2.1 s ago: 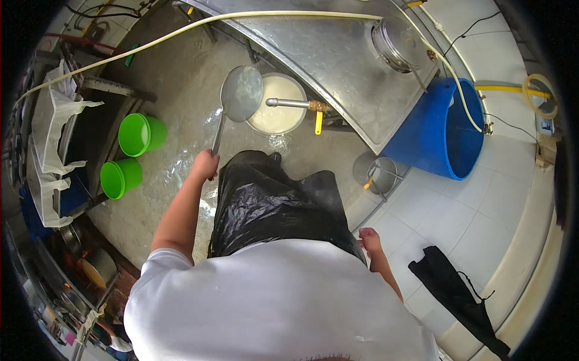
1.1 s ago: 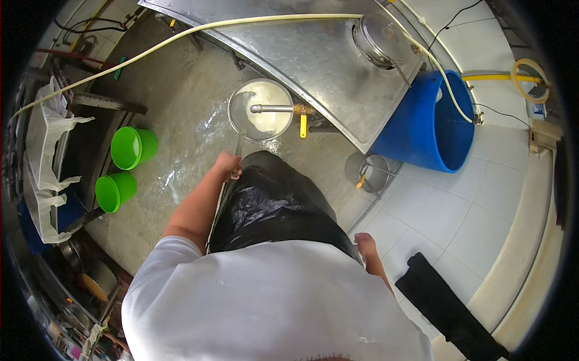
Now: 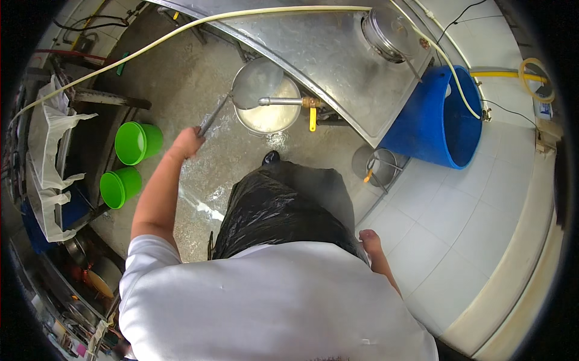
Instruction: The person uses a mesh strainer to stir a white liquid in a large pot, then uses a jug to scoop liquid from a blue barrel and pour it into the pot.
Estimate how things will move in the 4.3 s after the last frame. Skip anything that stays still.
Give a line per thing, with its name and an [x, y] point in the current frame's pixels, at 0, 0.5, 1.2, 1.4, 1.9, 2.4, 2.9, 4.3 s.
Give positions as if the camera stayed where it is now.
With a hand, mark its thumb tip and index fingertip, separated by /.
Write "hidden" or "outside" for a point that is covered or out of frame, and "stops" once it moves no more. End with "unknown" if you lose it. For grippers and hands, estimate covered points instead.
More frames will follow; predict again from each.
long-handled metal mesh strainer: [256, 85] [262, 93] [270, 105] [265, 105] [295, 152] [373, 184] [380, 189] [388, 176]
left hand: [205, 138]/[201, 137] [203, 124]/[204, 123] [241, 158]/[240, 162] [234, 169]/[233, 172] [279, 205]/[274, 209] [385, 240]/[370, 244] [349, 224]/[338, 224] [340, 120]/[336, 120]
right hand: [360, 230]/[361, 231] [365, 232]/[365, 233] [363, 220]/[364, 220] [362, 200]/[363, 197] [357, 202]/[351, 197] [371, 220]/[369, 220] [393, 236]/[392, 235] [408, 174]/[407, 170]

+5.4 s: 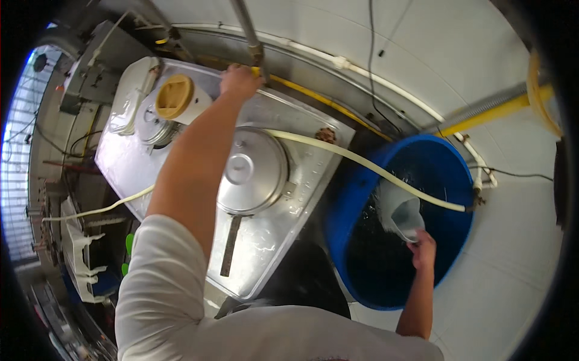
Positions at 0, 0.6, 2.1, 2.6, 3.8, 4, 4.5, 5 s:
translucent white plastic jug: [400, 209] [396, 218] [315, 356] outside [388, 238] [375, 229] [385, 253] outside
left hand: [255, 78]/[243, 70] [272, 257]/[256, 229] [266, 243]/[253, 219] [265, 246]/[257, 223] [255, 250]/[238, 228] [256, 250]/[238, 226] [255, 242]/[241, 226] [229, 321]/[229, 312]
right hand: [415, 227]/[411, 224] [400, 221]/[401, 225] [334, 339]/[343, 337] [328, 348]/[338, 347] [370, 238]/[375, 229] [364, 231]/[368, 223] [395, 259]/[401, 250] outside

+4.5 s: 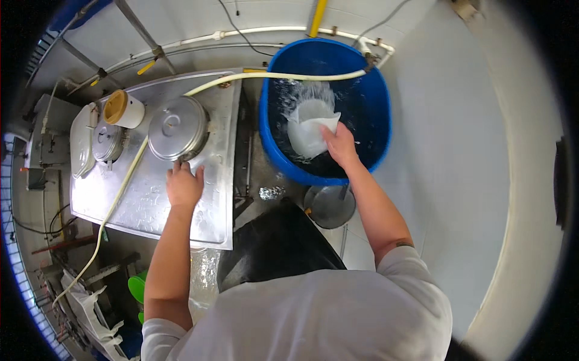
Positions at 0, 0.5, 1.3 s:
translucent white plastic jug: [311, 127] [377, 244] [354, 280]
left hand: [200, 167]/[186, 161] [211, 256]/[208, 248] [225, 283]/[224, 280]
right hand: [322, 127]/[326, 122] [404, 212]/[419, 202] [361, 248]/[373, 242]

